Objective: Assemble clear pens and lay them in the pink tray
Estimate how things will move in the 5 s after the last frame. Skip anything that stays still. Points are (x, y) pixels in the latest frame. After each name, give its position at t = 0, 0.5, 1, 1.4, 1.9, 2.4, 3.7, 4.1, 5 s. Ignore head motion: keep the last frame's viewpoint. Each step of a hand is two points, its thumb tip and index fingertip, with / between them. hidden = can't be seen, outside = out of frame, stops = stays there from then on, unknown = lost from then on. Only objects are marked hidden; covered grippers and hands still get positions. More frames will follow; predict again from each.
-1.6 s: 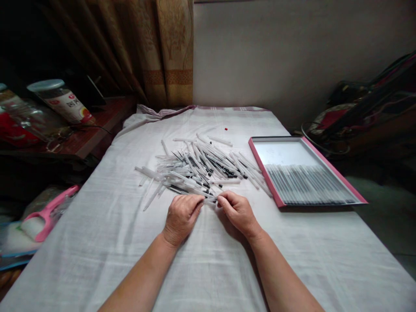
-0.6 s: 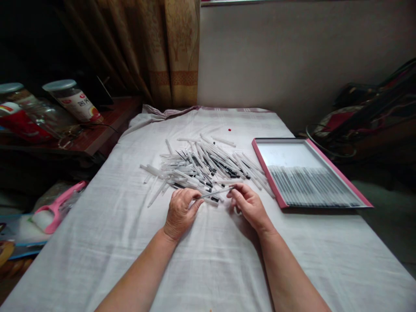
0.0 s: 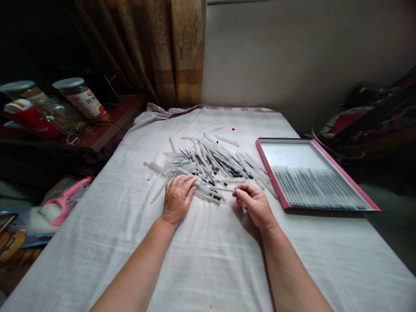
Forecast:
clear pen: (220, 189) (225, 183) (212, 194) (213, 192) (213, 196) (209, 196) (304, 185) (301, 184) hidden
left hand: (194, 188)/(197, 179) (195, 188)/(196, 182) (193, 185)/(189, 180) (194, 185)/(192, 185) (204, 190)/(202, 190) (200, 188)/(198, 188) (204, 191)/(202, 187) (200, 190)/(199, 186) (207, 199)/(207, 201)
right hand: (234, 189)/(235, 191) (235, 190)/(230, 185) (225, 199)/(221, 197) (223, 197)/(220, 195) (225, 201)/(219, 203) (218, 201)/(212, 199) (304, 189)/(301, 186) (303, 188)/(300, 186) (234, 187)/(231, 185)

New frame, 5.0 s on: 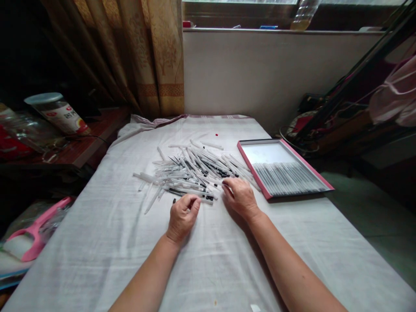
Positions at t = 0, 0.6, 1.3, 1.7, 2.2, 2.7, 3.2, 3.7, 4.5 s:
clear pen barrel: hidden (210, 201) (200, 193) (200, 195) (199, 194) stops
thin black ink refill: hidden hidden hidden hidden (223, 173) (235, 169) (221, 177) stops
left hand: (201, 200)/(201, 203) (205, 209)/(210, 201) (196, 201)/(198, 195) (196, 201)/(196, 196) (195, 200)/(197, 194) stops
right hand: (223, 187)/(221, 185) (224, 174)/(224, 172) (230, 174)/(228, 173) (222, 181)/(222, 182) (230, 174)/(230, 175) (255, 158)/(256, 161) (244, 161)/(244, 164) (244, 160)/(245, 164) (240, 162)/(241, 165)

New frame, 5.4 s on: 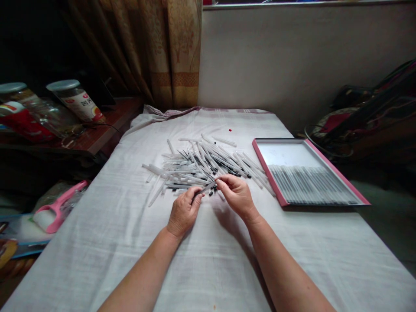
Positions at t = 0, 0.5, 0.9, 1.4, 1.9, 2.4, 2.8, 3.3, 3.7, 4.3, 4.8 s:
clear pen barrel: (205, 189) (206, 189) (207, 189) (208, 190) (209, 191) (209, 191) (210, 192) (209, 193) (210, 193) (210, 191) (214, 188)
right hand: (217, 182)/(214, 182) (230, 181)/(225, 179) (227, 183)/(224, 182) (220, 187)/(217, 183) (219, 186)/(219, 191) (222, 190)/(219, 188) (222, 185)/(225, 197) (220, 184)/(226, 198) (221, 189)/(223, 194) (220, 188)/(221, 194) (228, 182)/(227, 184)

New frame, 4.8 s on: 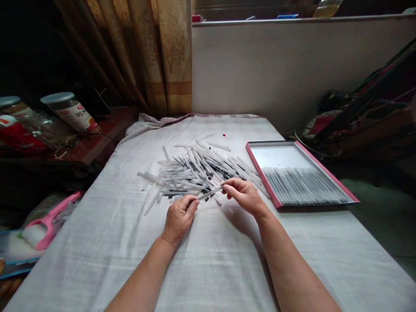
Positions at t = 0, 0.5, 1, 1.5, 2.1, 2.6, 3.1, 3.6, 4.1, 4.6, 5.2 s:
clear pen barrel: (209, 193) (213, 201) (244, 189) (250, 181) (227, 195) (225, 197) (226, 200) (224, 204) (228, 195) (293, 180) (295, 181)
clear pen cap: hidden hidden hidden hidden (206, 191) (210, 193) (213, 197) hidden hidden hidden hidden
left hand: (197, 201)/(198, 203) (203, 206)/(203, 204) (217, 202)/(219, 187) (220, 202)/(218, 204) (207, 187)/(204, 189) (209, 189)/(205, 190) (218, 195)/(213, 193) (219, 200)/(215, 200) (215, 195)/(212, 189) (208, 193)/(208, 188) (206, 192)/(206, 188)
right hand: (223, 187)/(222, 188) (223, 198)/(218, 190) (260, 189)/(256, 190) (258, 191)/(252, 185) (238, 201)/(233, 203) (237, 203)/(232, 205) (238, 206)/(232, 207) (232, 208)/(226, 209) (242, 202)/(235, 200) (295, 184)/(294, 182) (296, 185)/(295, 180)

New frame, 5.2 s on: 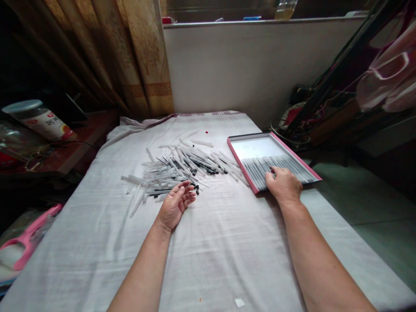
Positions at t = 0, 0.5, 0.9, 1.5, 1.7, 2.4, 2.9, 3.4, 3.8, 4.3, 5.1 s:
thin black ink refill: hidden hidden hidden (198, 183) (191, 186) (209, 179) (214, 182) (214, 184) (210, 186) hidden hidden
clear pen barrel: hidden hidden hidden hidden hidden hidden (177, 194) (178, 196) (182, 197) (190, 201) (192, 203)
left hand: (187, 187)/(188, 184) (184, 197)/(185, 204) (176, 195)/(181, 203) (181, 201)/(181, 189) (181, 201)/(181, 188) (177, 187)/(179, 184) (176, 198)/(178, 192) (178, 200)/(180, 195) (180, 202)/(182, 197) (188, 205)/(189, 200) (190, 207)/(193, 202)
right hand: (270, 172)/(270, 168) (215, 177)/(213, 174) (213, 171)/(212, 171) (209, 184)/(207, 183) (203, 188)/(201, 188) (224, 177)/(225, 179) (230, 177)/(234, 178) (229, 177)/(233, 179) (225, 179)/(228, 181) (201, 193)/(203, 200) (204, 197)/(202, 193)

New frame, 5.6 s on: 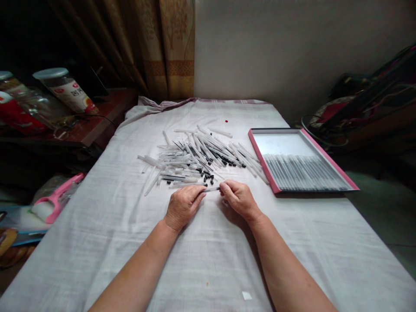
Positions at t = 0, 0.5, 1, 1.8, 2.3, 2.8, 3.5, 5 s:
clear pen barrel: (207, 192) (207, 191) (207, 191) (213, 186) (215, 181) (224, 169) (212, 181) (212, 190)
clear pen cap: hidden hidden hidden hidden hidden hidden (193, 176) (202, 188)
left hand: (204, 195)/(207, 190) (204, 195)/(206, 190) (204, 194)/(205, 190) (199, 191)/(200, 191) (194, 176)/(196, 175) (192, 166)/(192, 168) (196, 176)/(192, 174) (207, 189)/(204, 190)
right hand: (220, 185)/(220, 195) (218, 188)/(217, 192) (217, 186)/(217, 190) (226, 182)/(226, 182) (229, 180)/(232, 183) (234, 177)/(229, 171) (222, 186)/(220, 188) (219, 194)/(215, 198)

